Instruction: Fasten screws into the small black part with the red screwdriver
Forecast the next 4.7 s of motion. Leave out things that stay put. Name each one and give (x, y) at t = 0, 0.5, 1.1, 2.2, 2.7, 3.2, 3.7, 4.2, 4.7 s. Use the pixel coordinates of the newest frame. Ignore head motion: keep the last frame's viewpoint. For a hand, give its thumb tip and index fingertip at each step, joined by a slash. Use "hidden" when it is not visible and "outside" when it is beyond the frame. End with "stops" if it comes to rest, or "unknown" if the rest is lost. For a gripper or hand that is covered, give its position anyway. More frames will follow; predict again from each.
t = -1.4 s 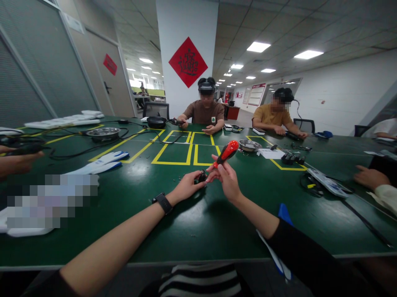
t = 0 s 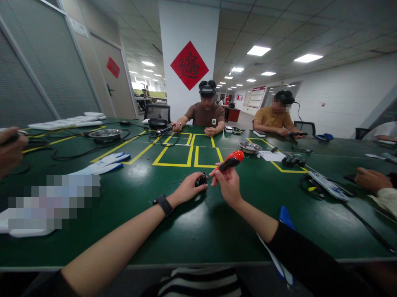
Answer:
red and black screwdriver: (228, 163) (226, 158) (227, 157) (229, 161) (226, 158) (227, 156) (228, 158) (227, 159) (237, 170)
right hand: (217, 171)/(218, 165) (219, 170)/(218, 162) (221, 168)/(221, 161) (215, 171)/(223, 165) (219, 167)/(220, 160) (223, 165)/(221, 160) (222, 166)/(222, 159) (220, 167)/(222, 161) (219, 167)/(225, 172)

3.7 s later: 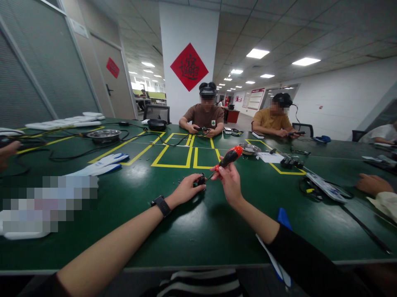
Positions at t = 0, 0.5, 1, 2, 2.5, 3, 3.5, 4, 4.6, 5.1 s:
red and black screwdriver: (227, 160) (226, 162) (236, 173) (226, 173) (227, 170) (223, 159) (235, 170) (230, 163) (228, 161) (225, 158)
right hand: (221, 168)/(221, 161) (219, 170)/(221, 164) (219, 169)/(224, 174) (212, 179)/(210, 175) (213, 176)/(212, 173) (216, 171)/(215, 163) (219, 169)/(220, 170) (219, 167)/(217, 165) (219, 170)/(219, 164) (218, 169)/(216, 161)

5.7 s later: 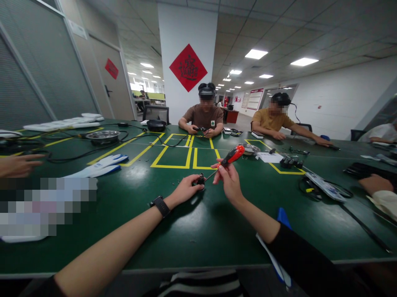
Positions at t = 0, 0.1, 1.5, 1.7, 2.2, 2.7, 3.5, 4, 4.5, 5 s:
right hand: (221, 167)/(219, 162) (219, 168)/(218, 163) (217, 168)/(219, 163) (217, 170)/(220, 165) (219, 169)/(219, 162) (219, 170)/(221, 163) (213, 175)/(212, 166) (215, 175)/(215, 166) (216, 174)/(216, 166) (215, 171)/(218, 165)

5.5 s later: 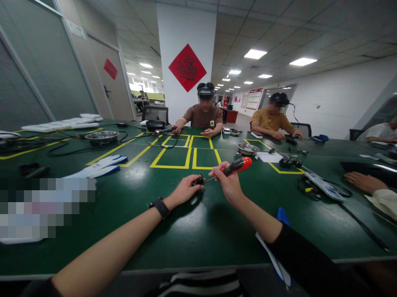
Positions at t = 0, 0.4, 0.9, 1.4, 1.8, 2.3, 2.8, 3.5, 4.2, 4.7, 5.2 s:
red and black screwdriver: (233, 168) (229, 162) (230, 164) (229, 171) (223, 166) (230, 166) (234, 174) (243, 177) (241, 177) (232, 174) (226, 173)
left hand: (202, 187)/(206, 181) (202, 187)/(206, 181) (203, 187)/(206, 181) (203, 187)/(206, 182) (203, 187)/(205, 183) (203, 187)/(206, 182) (203, 187)/(206, 182) (204, 188)/(205, 181) (201, 188)/(200, 168) (188, 167)/(194, 166) (182, 176)/(182, 173)
right hand: (216, 169)/(218, 169) (218, 169)/(217, 160) (221, 169)/(221, 159) (213, 174)/(215, 174) (215, 173)/(212, 166) (219, 169)/(219, 170) (215, 172)/(219, 178) (228, 168)/(222, 179) (234, 166)/(228, 175) (220, 170)/(222, 172) (221, 169)/(217, 172)

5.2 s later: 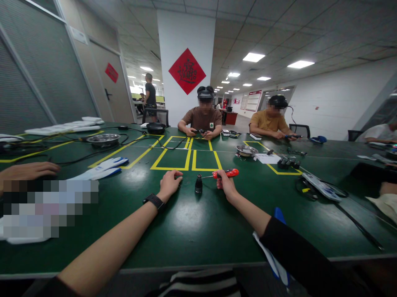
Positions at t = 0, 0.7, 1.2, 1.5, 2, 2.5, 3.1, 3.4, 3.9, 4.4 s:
red and black screwdriver: (224, 174) (214, 174) (213, 175) (216, 174) (218, 173) (212, 183) (204, 192) stops
left hand: (181, 177)/(181, 175) (182, 179)/(183, 176) (182, 179)/(183, 176) (184, 179)/(187, 176) (187, 178)/(187, 180) (186, 173)/(188, 176) (195, 178)/(196, 182) (200, 185)/(199, 190) (198, 184)/(198, 189) (199, 191)/(204, 173)
right hand: (220, 171)/(215, 174) (214, 173)/(213, 173) (213, 174)/(212, 175) (218, 171)/(217, 173) (220, 170)/(218, 173) (213, 190)/(207, 181) (206, 182)/(203, 179) (204, 185)/(202, 185) (204, 183)/(204, 182) (207, 182)/(205, 182)

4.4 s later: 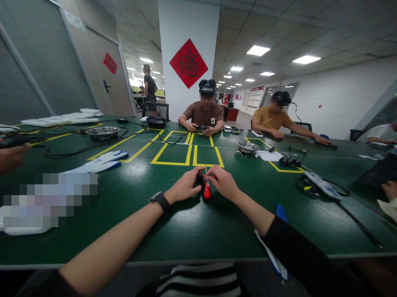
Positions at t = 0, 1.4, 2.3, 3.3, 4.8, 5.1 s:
red and black screwdriver: (207, 186) (207, 186) (217, 176) (230, 169) (231, 166) (224, 163)
left hand: (201, 187)/(206, 168) (205, 188)/(205, 179) (205, 188)/(206, 178) (204, 187)/(203, 182) stops
right hand: (209, 178)/(207, 177) (207, 182)/(206, 181) (214, 172)/(212, 169) (215, 175)/(214, 174) (219, 173)/(215, 164) (214, 173)/(213, 165)

